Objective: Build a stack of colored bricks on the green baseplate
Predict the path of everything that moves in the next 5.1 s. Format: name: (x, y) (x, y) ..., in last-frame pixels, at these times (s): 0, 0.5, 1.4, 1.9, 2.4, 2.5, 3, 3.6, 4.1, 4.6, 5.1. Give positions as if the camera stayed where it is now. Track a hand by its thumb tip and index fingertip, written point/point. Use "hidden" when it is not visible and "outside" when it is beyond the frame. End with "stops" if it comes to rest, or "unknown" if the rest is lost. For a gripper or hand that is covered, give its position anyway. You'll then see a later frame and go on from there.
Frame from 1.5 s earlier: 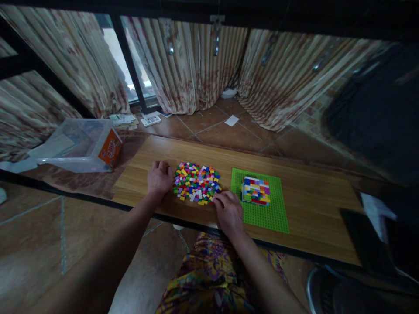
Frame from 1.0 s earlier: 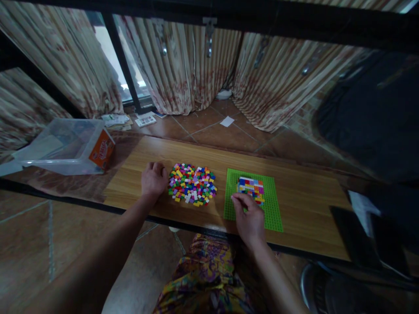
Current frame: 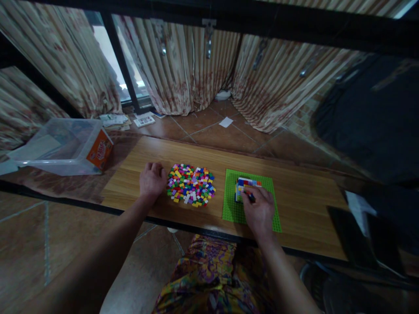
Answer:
small pale blue brick: hidden hidden hidden (204, 192) (220, 197) (230, 200) (242, 194) (248, 195) (246, 191) (246, 190) hidden
right hand: (244, 192)/(243, 190) (247, 189)/(247, 186) (243, 192)/(242, 188) (204, 193)/(203, 191) (222, 200)/(220, 198) (232, 203)/(230, 200) (247, 198)/(244, 194) (249, 196)/(249, 192) (248, 191)/(252, 187) (246, 191)/(250, 187) (220, 204)/(215, 200)

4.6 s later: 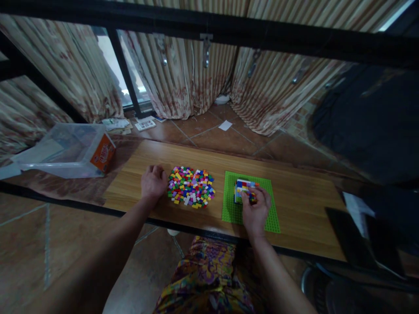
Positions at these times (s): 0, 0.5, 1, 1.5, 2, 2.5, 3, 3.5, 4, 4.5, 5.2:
small lime green brick: hidden hidden (204, 198) (207, 196) (242, 207) (245, 198) (244, 198) (245, 193) (243, 194) hidden hidden
right hand: (245, 193)/(248, 189) (220, 205)/(215, 201) (208, 199)/(202, 194) (207, 197)/(205, 194) (243, 210)/(241, 205) (246, 201)/(242, 198) (246, 200)/(242, 199) (247, 194)/(255, 186) (243, 193)/(257, 185) unknown

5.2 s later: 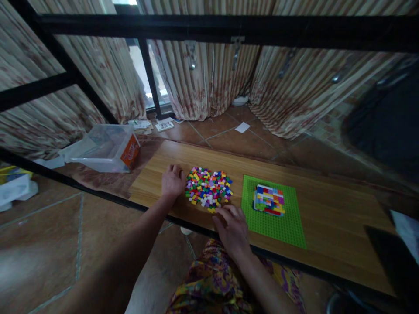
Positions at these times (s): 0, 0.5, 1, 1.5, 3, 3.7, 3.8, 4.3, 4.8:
small yellow brick: (212, 210) (220, 205) hidden hidden (257, 199) hidden hidden hidden hidden
right hand: (217, 216)/(214, 212) (222, 206)/(219, 205) (208, 207)/(207, 206) (216, 210)/(213, 210) (260, 200)/(258, 200) (259, 199)/(255, 196) (259, 199)/(254, 197) (256, 201)/(253, 202) (256, 200)/(253, 200)

